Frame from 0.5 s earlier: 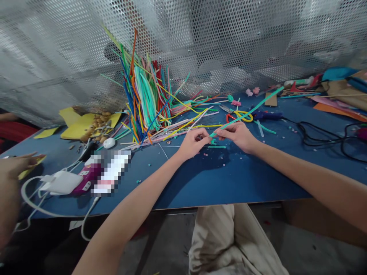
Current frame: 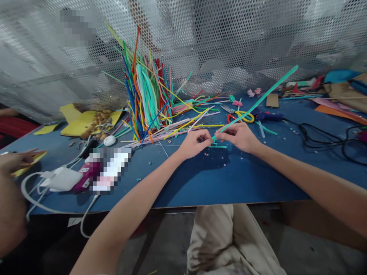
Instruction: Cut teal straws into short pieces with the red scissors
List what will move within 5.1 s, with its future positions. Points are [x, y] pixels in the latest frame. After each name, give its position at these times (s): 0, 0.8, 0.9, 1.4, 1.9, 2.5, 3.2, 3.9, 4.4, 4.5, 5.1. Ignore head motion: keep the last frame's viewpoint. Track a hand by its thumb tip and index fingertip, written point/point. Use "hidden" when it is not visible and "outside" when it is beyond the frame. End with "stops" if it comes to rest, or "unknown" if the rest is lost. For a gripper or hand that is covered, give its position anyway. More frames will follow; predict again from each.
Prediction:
long teal pipe cleaner: [258, 102] [248, 106] [223, 82] [201, 79] [195, 80] [215, 74] [226, 88] [229, 112] [229, 112] [229, 112] [228, 105]
red and yellow scissors: [236, 115] [236, 115] [236, 115] [235, 115] [246, 102] [233, 132] [224, 142] [240, 113] [239, 118] [239, 119] [234, 120]
left hand: [215, 141]/[210, 145] [217, 136]/[214, 141] [209, 128]/[209, 131] [200, 122]/[201, 124] [198, 120]/[200, 124] [207, 126]/[207, 128] [212, 133]/[212, 136] [209, 131]/[207, 136] [211, 138]/[210, 139] [210, 137]/[211, 138] [205, 136]/[207, 139]
right hand: [216, 137]/[216, 137] [217, 133]/[216, 132] [228, 121]/[228, 120] [234, 121]/[239, 118] [237, 105]/[250, 109] [225, 143]/[232, 135] [222, 152]/[228, 148] [235, 122]/[240, 122] unknown

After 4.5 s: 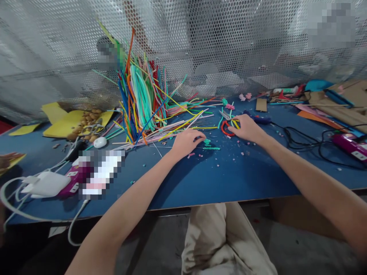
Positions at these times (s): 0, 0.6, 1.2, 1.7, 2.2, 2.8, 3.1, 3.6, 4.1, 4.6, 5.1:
long teal pipe cleaner: [222, 116] [222, 110] [222, 102] [234, 126] [230, 135] [228, 133] [229, 133] [230, 133] [229, 128] [221, 107] [222, 110]
right hand: [229, 127]/[231, 121] [215, 121]/[215, 124] [223, 93]/[225, 89] [216, 123]/[214, 125] [213, 139]/[210, 138] [213, 131]/[208, 127] [211, 133]/[208, 131] [209, 137]/[208, 136] [210, 139]/[208, 139] [212, 135]/[209, 136] [208, 134]/[209, 137]

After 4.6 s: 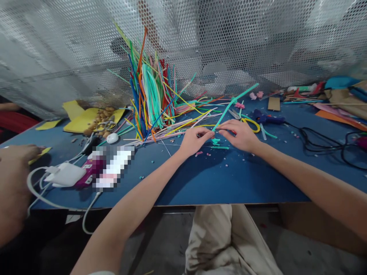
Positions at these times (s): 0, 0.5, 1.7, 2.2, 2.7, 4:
long teal pipe cleaner: [232, 104] [233, 107] [206, 85] [200, 88] [201, 85] [220, 98]
red and yellow scissors: [241, 121] [241, 121] [246, 115] [243, 115] [240, 116] [231, 145]
left hand: [215, 133]/[213, 140] [219, 136]/[216, 140] [209, 125]/[209, 129] [204, 123]/[205, 127] [204, 122]/[205, 125] [212, 133]/[210, 139]
right hand: [221, 133]/[217, 134] [217, 132]/[218, 136] [253, 121]/[254, 113] unknown

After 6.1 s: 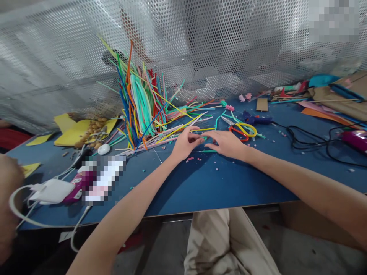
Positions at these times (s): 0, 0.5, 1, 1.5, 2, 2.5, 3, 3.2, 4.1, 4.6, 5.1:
short teal pipe cleaner stem: [209, 151] [209, 151] [209, 151] [209, 151] [209, 151] [209, 151] [209, 151] [211, 150] [209, 142] [210, 141] [208, 138]
bunch of small teal pieces: [205, 140] [207, 142] [206, 144] [207, 146] [206, 146] [216, 145] stops
left hand: [206, 140]/[200, 131] [207, 143]/[202, 132] [203, 146]/[210, 146] [206, 146]/[211, 149] [211, 151]/[213, 145] [199, 138]/[200, 141] [206, 153]/[204, 150] [206, 152]/[203, 152] [207, 144]/[206, 142] [204, 144]/[205, 140] [204, 142]/[203, 139]
right hand: [207, 145]/[202, 136] [206, 145]/[203, 144] [208, 145]/[206, 143] [209, 146]/[202, 143] [210, 148]/[205, 149] [215, 138]/[212, 139] [219, 140]/[212, 141] [219, 137]/[218, 138] [210, 143]/[208, 144] [205, 146]/[205, 143] [210, 139]/[209, 141]

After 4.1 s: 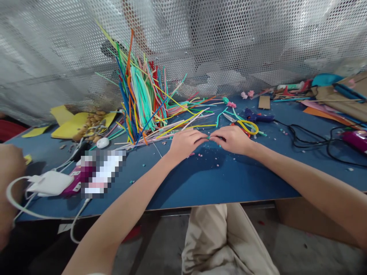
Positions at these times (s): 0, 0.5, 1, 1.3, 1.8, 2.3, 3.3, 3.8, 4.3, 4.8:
short teal pipe cleaner stem: [210, 137] [212, 137] [210, 134] [210, 134] [208, 135] [208, 135] [212, 134] [216, 143] [206, 132] [215, 138]
left hand: [208, 140]/[207, 138] [205, 140]/[206, 136] [205, 137]/[204, 135] [205, 137]/[204, 134] [206, 137]/[205, 135] [205, 138]/[207, 135] [204, 136]/[204, 135] [211, 150]/[209, 146] [198, 140]/[199, 138] [211, 142]/[207, 138]
right hand: [211, 139]/[209, 140] [207, 141]/[206, 139] [211, 135]/[210, 137] [213, 133]/[214, 138] [215, 133]/[215, 141] [214, 134]/[213, 141] [225, 135]/[222, 135] [222, 146]/[219, 145] [222, 138]/[220, 140] [223, 136]/[216, 139]

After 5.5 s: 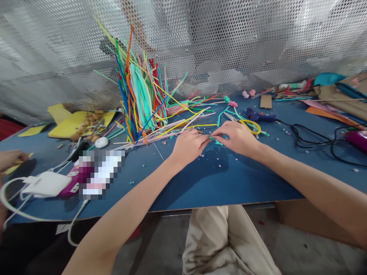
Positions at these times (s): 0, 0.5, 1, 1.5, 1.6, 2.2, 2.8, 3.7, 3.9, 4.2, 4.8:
right hand: [216, 137]/[212, 139] [218, 134]/[208, 130] [215, 138]/[213, 139] [214, 135]/[214, 138] [213, 134]/[214, 137] [215, 133]/[214, 133] [216, 134]/[217, 137] [216, 135]/[218, 138] [216, 137]/[216, 138] [216, 136]/[215, 138] [212, 133]/[213, 136]

